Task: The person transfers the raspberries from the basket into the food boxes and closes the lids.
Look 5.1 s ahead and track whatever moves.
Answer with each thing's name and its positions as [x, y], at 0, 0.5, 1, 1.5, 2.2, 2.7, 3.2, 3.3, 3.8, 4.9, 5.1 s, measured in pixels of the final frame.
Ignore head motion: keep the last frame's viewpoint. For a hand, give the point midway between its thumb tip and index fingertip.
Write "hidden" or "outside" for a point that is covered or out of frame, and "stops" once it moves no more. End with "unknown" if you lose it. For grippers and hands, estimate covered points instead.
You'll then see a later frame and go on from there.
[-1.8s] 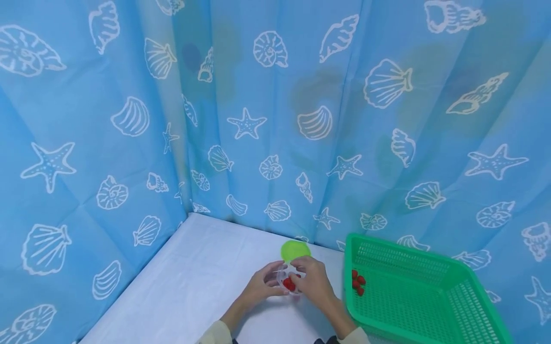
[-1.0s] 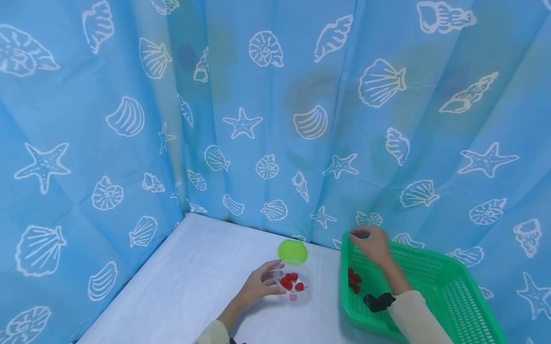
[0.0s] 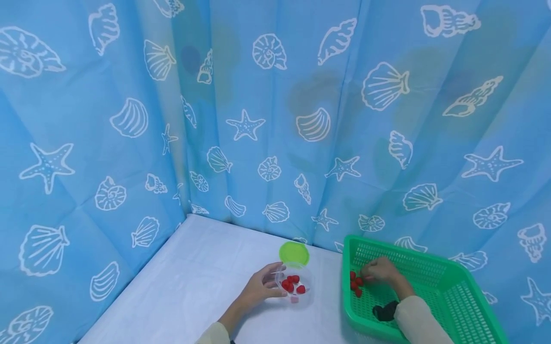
red raspberry: [360, 281] [360, 281] [359, 281] [360, 278] [363, 269] [363, 256] [362, 248] [361, 247] [347, 240] [299, 264] [296, 269]
right hand: [363, 271] [361, 274] [361, 273] [362, 268] [362, 262] [360, 253] [359, 244] [358, 243] [344, 238] [299, 259] [296, 263]

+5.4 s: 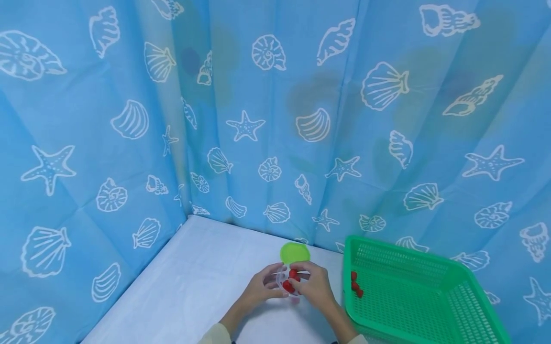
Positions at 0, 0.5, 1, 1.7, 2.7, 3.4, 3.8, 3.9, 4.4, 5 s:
right hand: [293, 267] [291, 274] [292, 275] [292, 276] [338, 232] [361, 253] [360, 267] [360, 268] [356, 272] [357, 272]

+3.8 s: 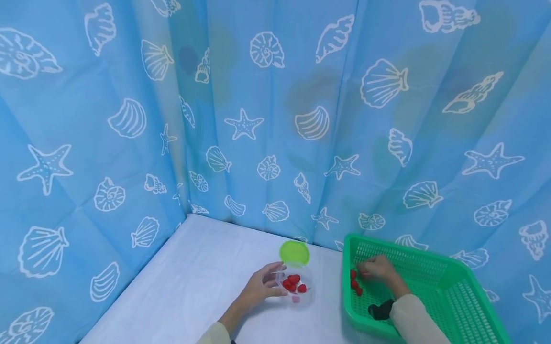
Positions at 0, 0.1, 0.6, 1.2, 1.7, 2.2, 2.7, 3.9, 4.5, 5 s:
red raspberry: [353, 274] [353, 274] [354, 275] [353, 275] [356, 268] [359, 257] [358, 243] [312, 253] [293, 274] [293, 279]
right hand: [360, 265] [359, 266] [355, 270] [356, 271] [356, 262] [358, 253] [355, 240] [311, 250] [292, 269] [292, 274]

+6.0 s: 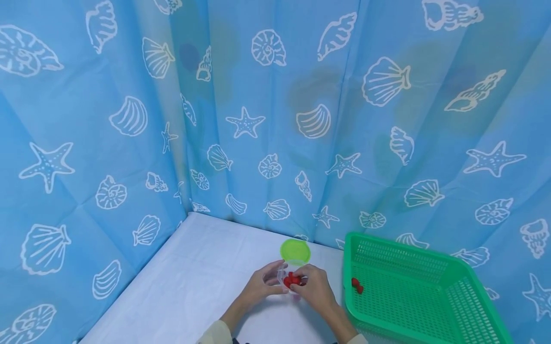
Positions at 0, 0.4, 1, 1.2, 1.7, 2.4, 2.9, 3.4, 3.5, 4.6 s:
red raspberry: [355, 282] [355, 282] [355, 282] [355, 282] [355, 282] [355, 282] [355, 283] [354, 284] [354, 284] [366, 253]
right hand: [295, 275] [295, 276] [320, 243] [337, 233] [356, 242] [363, 271] [358, 275] [357, 275] [357, 275] [366, 245]

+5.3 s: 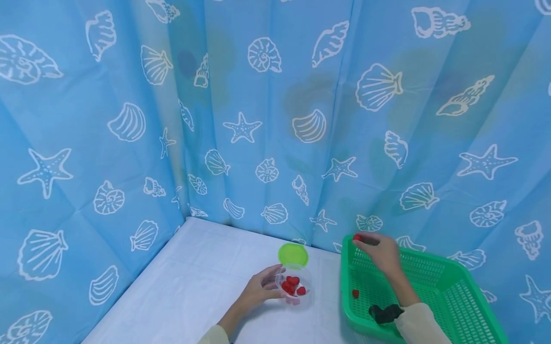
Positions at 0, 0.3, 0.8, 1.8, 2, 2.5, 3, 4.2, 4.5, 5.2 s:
red raspberry: [357, 238] [346, 234] [321, 245] [300, 268] [300, 273] [299, 278] [297, 280] [297, 283] hidden hidden
right hand: [356, 235] [345, 232] [321, 242] [301, 264] [300, 267] [299, 272] [297, 276] [296, 280] [298, 276] [350, 237]

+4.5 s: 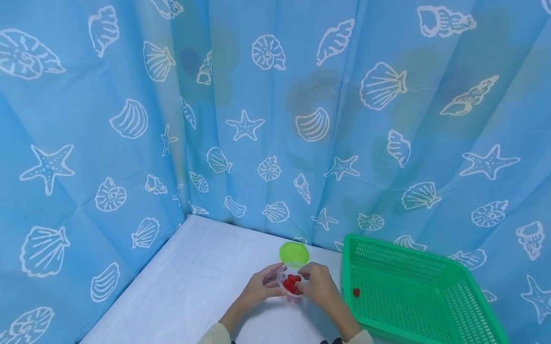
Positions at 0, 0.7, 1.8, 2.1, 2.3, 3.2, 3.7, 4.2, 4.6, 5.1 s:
red raspberry: [356, 292] [356, 292] [356, 292] [355, 293] [354, 294] [353, 287] [353, 281] [354, 270] [358, 256] [350, 241]
right hand: [300, 274] [351, 236] [360, 282] [356, 284] [355, 285] [353, 279] [352, 273] [354, 265] [357, 250] [348, 238]

